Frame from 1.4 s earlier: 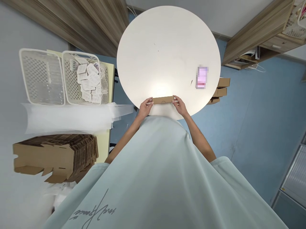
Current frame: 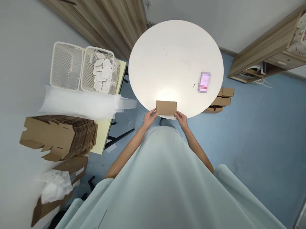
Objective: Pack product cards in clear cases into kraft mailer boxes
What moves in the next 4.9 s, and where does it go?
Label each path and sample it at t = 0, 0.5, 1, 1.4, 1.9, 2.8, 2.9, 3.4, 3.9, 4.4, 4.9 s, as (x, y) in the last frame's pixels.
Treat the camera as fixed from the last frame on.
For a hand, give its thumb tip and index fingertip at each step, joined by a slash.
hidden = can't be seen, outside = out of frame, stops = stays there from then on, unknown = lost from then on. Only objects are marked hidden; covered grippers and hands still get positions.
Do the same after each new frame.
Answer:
kraft mailer box: (166, 107) (175, 124) (193, 133) (216, 130) (238, 112) (231, 101) (229, 100) stops
left hand: (160, 113)/(157, 109) (167, 130)/(165, 124) (183, 135)/(182, 130) (207, 132)/(204, 128) (229, 116)/(229, 113) (226, 105)/(226, 105) (225, 105)/(224, 104) (221, 106)/(221, 105) (237, 107)/(237, 108) (225, 111)/(220, 112) (166, 131)/(168, 127)
right hand: (174, 113)/(175, 111) (185, 132)/(186, 127) (203, 144)/(203, 140) (226, 140)/(222, 138) (247, 119)/(240, 119) (236, 106)/(233, 108) (234, 105)/(231, 107) (231, 104)/(228, 105) (246, 101)/(241, 104) (240, 100)/(231, 101) (186, 117)/(182, 115)

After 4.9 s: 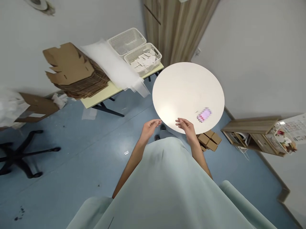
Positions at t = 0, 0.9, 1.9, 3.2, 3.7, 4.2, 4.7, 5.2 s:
white product card with dark nails: hidden hidden hidden (152, 63) (147, 65) (145, 65) (141, 61) (138, 61)
left hand: (159, 120)/(161, 121) (127, 73)/(129, 76) (146, 66)/(148, 64) (148, 49)/(156, 59) (149, 60)/(153, 63) (144, 58)/(147, 64) (136, 49)/(146, 61) (134, 50)/(148, 62)
right hand: (180, 120)/(177, 119) (147, 75)/(146, 80) (147, 74)/(150, 82) (154, 67)/(154, 76) (146, 65)/(149, 73) (146, 63)/(148, 72) (143, 60)/(145, 71) (141, 58)/(143, 70)

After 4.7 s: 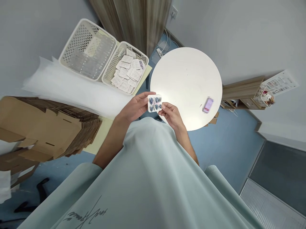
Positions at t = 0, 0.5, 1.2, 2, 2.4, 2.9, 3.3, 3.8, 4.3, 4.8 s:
white product card with dark nails: (154, 103) (152, 105) (156, 99) (157, 105) (158, 103) (160, 100) (163, 100) (167, 101) (163, 104) (163, 104)
left hand: (151, 98)/(156, 95) (151, 103)/(158, 95) (155, 96)/(153, 90) (155, 100)/(162, 94) (163, 99)/(159, 91) (163, 96)/(158, 90) (159, 100)/(157, 95) (165, 100)/(161, 98) (159, 106)/(159, 103) (147, 101)/(148, 98)
right hand: (160, 104)/(159, 107) (158, 104)/(157, 108) (159, 102)/(161, 108) (161, 105)/(161, 111) (159, 107)/(159, 110) (163, 106)/(163, 109) (168, 104)/(168, 107) (173, 102)/(172, 105) (167, 108)/(167, 107) (163, 103)/(163, 103)

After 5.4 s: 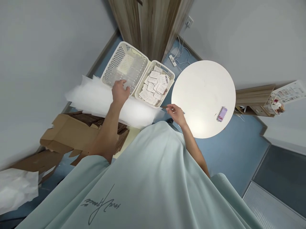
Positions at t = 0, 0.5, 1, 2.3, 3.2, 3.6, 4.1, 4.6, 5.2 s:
clear hinged plastic case: hidden hidden hidden (205, 120) (201, 124) (199, 123) (197, 120) (189, 120) (178, 120)
left hand: (132, 87)/(128, 81) (126, 79)/(128, 78) (124, 76)/(125, 77) (210, 121)/(204, 115) (208, 128)/(199, 117) (203, 125)/(196, 114) (196, 126)/(192, 112) (190, 121)/(186, 114) (178, 122)/(174, 116)
right hand: (167, 109)/(166, 107) (165, 110)/(165, 109) (165, 112)/(164, 111) (200, 122)/(203, 114) (203, 131)/(199, 121) (204, 127)/(199, 122) (201, 119)/(196, 118) (198, 113)/(192, 114) (180, 114)/(183, 111)

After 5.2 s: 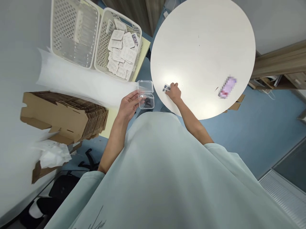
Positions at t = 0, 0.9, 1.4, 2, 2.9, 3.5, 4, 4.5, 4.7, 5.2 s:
white product card with dark nails: (167, 88) (182, 88) (172, 94) (165, 100) (166, 102) (164, 102) (165, 97) (168, 96) stops
clear hinged plastic case: (146, 95) (159, 92) (166, 92) (167, 93) (168, 95) (166, 95) (165, 97) (168, 96) (168, 96) (170, 94)
left hand: (144, 98)/(141, 90) (156, 94)/(154, 91) (163, 93)/(163, 90) (163, 93)/(164, 90) (163, 95)/(164, 91) (161, 95)/(163, 91) (159, 85)/(163, 87) (164, 89)/(165, 84) (164, 90)/(166, 85) (164, 96)/(163, 92)
right hand: (166, 91)/(170, 87) (184, 88)/(187, 88) (174, 94)/(178, 92) (169, 99)/(169, 96) (181, 81)/(179, 87) (177, 81)/(176, 83) (170, 103)/(171, 98) (173, 103)/(176, 101) (173, 102)/(173, 106) (171, 99)/(174, 104)

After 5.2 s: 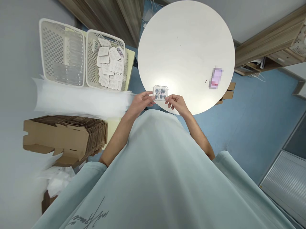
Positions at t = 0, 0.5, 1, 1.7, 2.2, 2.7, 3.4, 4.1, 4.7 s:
white foam wrap sheet: (80, 100) (80, 100) (80, 100) (80, 100) (80, 100) (80, 100) (80, 100) (78, 99) (87, 98)
left hand: (156, 96)/(154, 93) (155, 95)/(152, 93) (152, 97)/(152, 95) (142, 100)/(143, 97) (110, 103)/(102, 99) (105, 104)/(106, 101) (111, 104)/(108, 102) (95, 108)/(98, 106) (115, 107)/(117, 107)
right hand: (163, 96)/(167, 101) (160, 96)/(164, 101) (158, 97)/(159, 100) (159, 99)/(158, 100) (125, 102)/(125, 102) (114, 110)/(114, 110) (115, 109)/(114, 108) (105, 99)/(109, 97) (106, 87)/(123, 91)

